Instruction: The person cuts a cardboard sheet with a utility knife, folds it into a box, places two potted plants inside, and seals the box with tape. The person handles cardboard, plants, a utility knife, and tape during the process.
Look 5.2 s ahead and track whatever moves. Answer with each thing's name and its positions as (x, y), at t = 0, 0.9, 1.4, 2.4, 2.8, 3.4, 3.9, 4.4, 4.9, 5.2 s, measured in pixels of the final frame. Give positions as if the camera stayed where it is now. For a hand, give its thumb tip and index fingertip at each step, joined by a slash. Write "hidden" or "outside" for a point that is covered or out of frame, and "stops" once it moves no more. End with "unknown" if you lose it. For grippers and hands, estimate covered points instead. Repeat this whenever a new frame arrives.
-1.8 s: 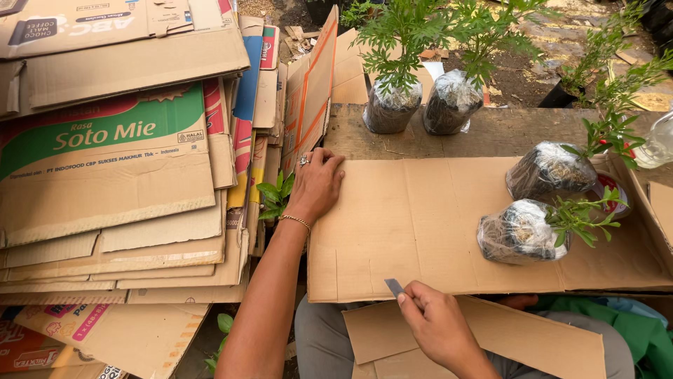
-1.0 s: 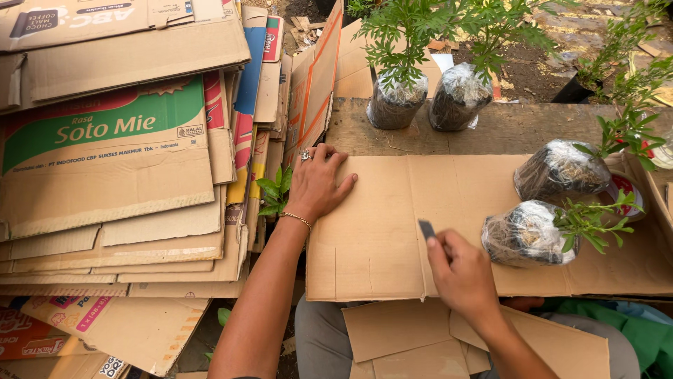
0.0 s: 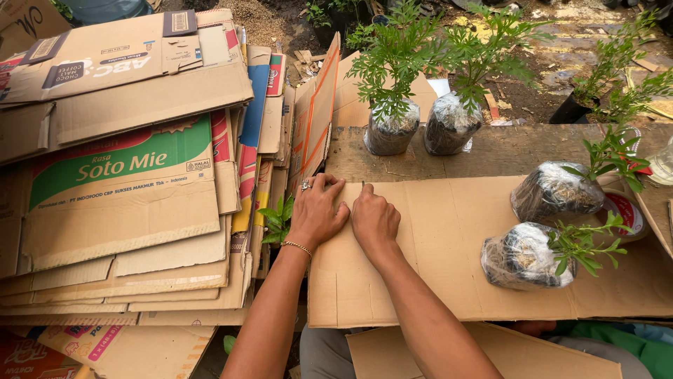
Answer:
utility knife blade: (364, 185) (362, 186) (364, 190) (367, 198) (366, 208) (368, 226) (369, 244) (370, 268) (371, 282) (372, 289)
right hand: (360, 195)/(367, 197) (361, 193)/(368, 196) (361, 182)/(371, 184) (371, 201)/(376, 215) (370, 212)/(377, 224) (371, 231)/(380, 245) (373, 249)/(383, 263) (373, 272)/(385, 288) (374, 287)/(385, 302) (375, 295)/(386, 313)

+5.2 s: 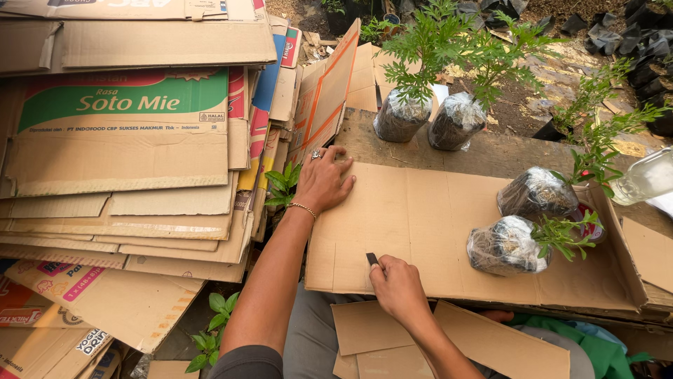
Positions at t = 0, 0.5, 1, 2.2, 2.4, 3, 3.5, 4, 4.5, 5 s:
utility knife blade: (372, 260) (375, 298) (378, 187) (374, 232) (369, 300) (444, 197) (452, 174) (450, 171) (452, 185) (456, 203)
left hand: (353, 178)/(350, 160) (353, 179)/(351, 161) (353, 182)/(351, 163) (355, 181)/(353, 162) (353, 179)/(352, 162) (354, 182)/(352, 165) (354, 180)/(352, 163) (363, 185)/(350, 163) stops
right hand: (375, 265)/(382, 283) (378, 307)/(386, 318) (378, 192)/(381, 202) (375, 237)/(379, 248) (375, 306)/(381, 313) (450, 205)/(454, 208) (461, 180)/(468, 179) (468, 177)/(467, 177) (466, 190)/(463, 192) (481, 209)/(474, 208)

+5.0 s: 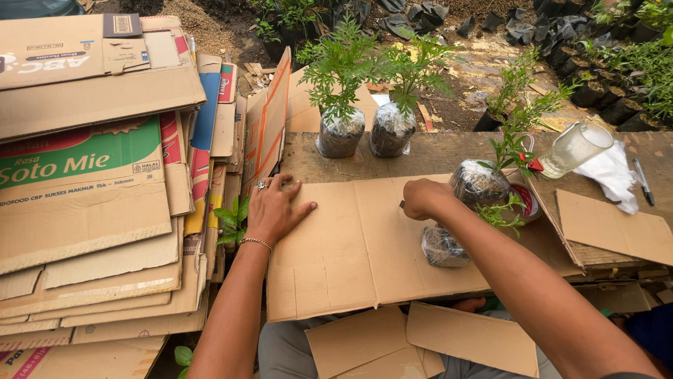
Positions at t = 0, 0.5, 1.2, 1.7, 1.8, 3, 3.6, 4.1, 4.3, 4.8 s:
utility knife blade: (403, 205) hidden hidden (449, 332) (457, 331) (536, 265) stops
long creased cardboard sheet: (416, 237) (416, 237) (416, 237) (416, 237) (416, 237) (436, 240) (435, 235) (434, 238) (436, 237) (458, 241)
left hand: (315, 206)/(298, 183) (314, 206)/(298, 184) (317, 206)/(302, 185) (320, 209)/(304, 187) (320, 210)/(304, 187) (282, 224)/(296, 209) (316, 233)/(315, 213) (355, 224)/(330, 196) (285, 227)/(318, 221) (355, 232)/(367, 220)
right hand: (425, 207)/(421, 206) (428, 230)/(421, 228) (441, 281)/(436, 274) (455, 343)/(465, 345) (468, 338)/(472, 339) (349, 216)/(351, 198) (338, 225)/(341, 201) (340, 235)/(343, 205) (359, 228)/(358, 209) (453, 297)/(449, 281)

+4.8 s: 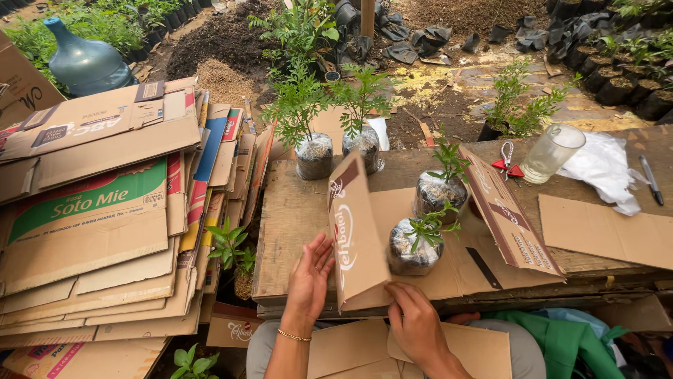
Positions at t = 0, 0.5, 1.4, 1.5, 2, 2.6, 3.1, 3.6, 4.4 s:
long creased cardboard sheet: (405, 247) (385, 246) (397, 244) (400, 246) (379, 246) (379, 244) (378, 247) (435, 217) (396, 247)
small broad-leaved plant in plastic-wrapped pot: (414, 247) (408, 244) (307, 250) (320, 251) (446, 250) stops
left hand: (301, 243)/(321, 233) (278, 264)/(299, 252) (210, 283)/(255, 260) (216, 289)/(261, 266) (270, 273)/(295, 256) (305, 251)/(329, 233) (318, 245)/(340, 226) (364, 217)/(369, 203) (269, 271)/(274, 255)
right hand: (395, 302)/(391, 286) (391, 267)/(433, 229) (293, 273)/(331, 231) (303, 267)/(341, 231) (422, 262)/(479, 242) (393, 198)/(382, 189) (399, 202)/(380, 193) (400, 221)/(374, 203) (322, 262)/(332, 221)

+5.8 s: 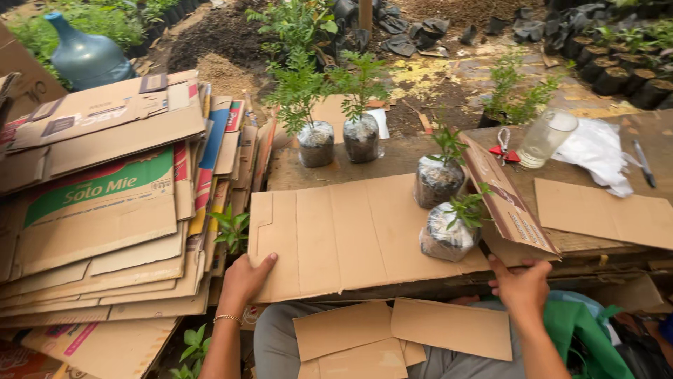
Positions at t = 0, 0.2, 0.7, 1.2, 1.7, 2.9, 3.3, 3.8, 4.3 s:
utility knife blade: (487, 251) (493, 260) (391, 301) (298, 220) (272, 178) (254, 171) (259, 182) (259, 204) (258, 203)
long creased cardboard sheet: (389, 232) (392, 230) (383, 230) (373, 223) (368, 219) (365, 217) (367, 218) (366, 220) (369, 225)
left hand: (275, 255)/(253, 265) (273, 254)/(248, 261) (269, 210)/(244, 201) (246, 183)/(250, 194) (248, 175)/(248, 185) (255, 172)/(248, 183) (256, 174)/(248, 185) (253, 172)/(246, 184) (272, 182)/(255, 185)
right hand: (491, 260)/(521, 265) (498, 266)/(521, 265) (386, 303)/(385, 306) (302, 232)/(305, 245) (281, 181)/(284, 198) (260, 175)/(267, 184) (263, 183)/(271, 194) (262, 208)/(272, 219) (265, 205)/(277, 216)

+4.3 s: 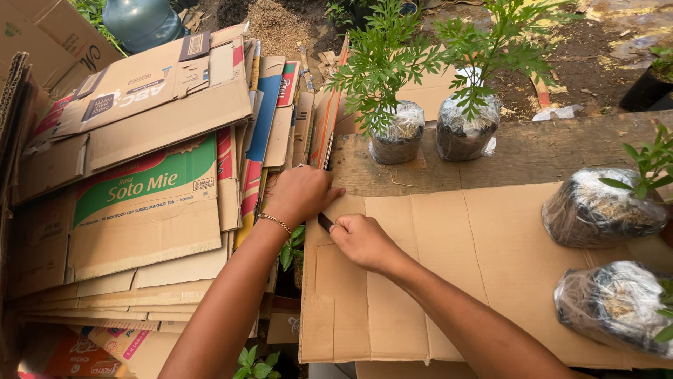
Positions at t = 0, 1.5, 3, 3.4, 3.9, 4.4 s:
utility knife blade: (326, 223) (320, 231) (324, 265) (323, 285) (321, 287) (320, 281)
left hand: (343, 192)/(321, 194) (351, 189)/(327, 196) (352, 186)/(329, 193) (354, 186)/(329, 194) (352, 185)/(329, 193) (363, 199)/(331, 199)
right hand: (335, 227)/(350, 242) (320, 232)/(329, 241) (328, 269)/(344, 284) (328, 290)/(345, 308) (326, 290)/(341, 305) (320, 284)/(333, 295)

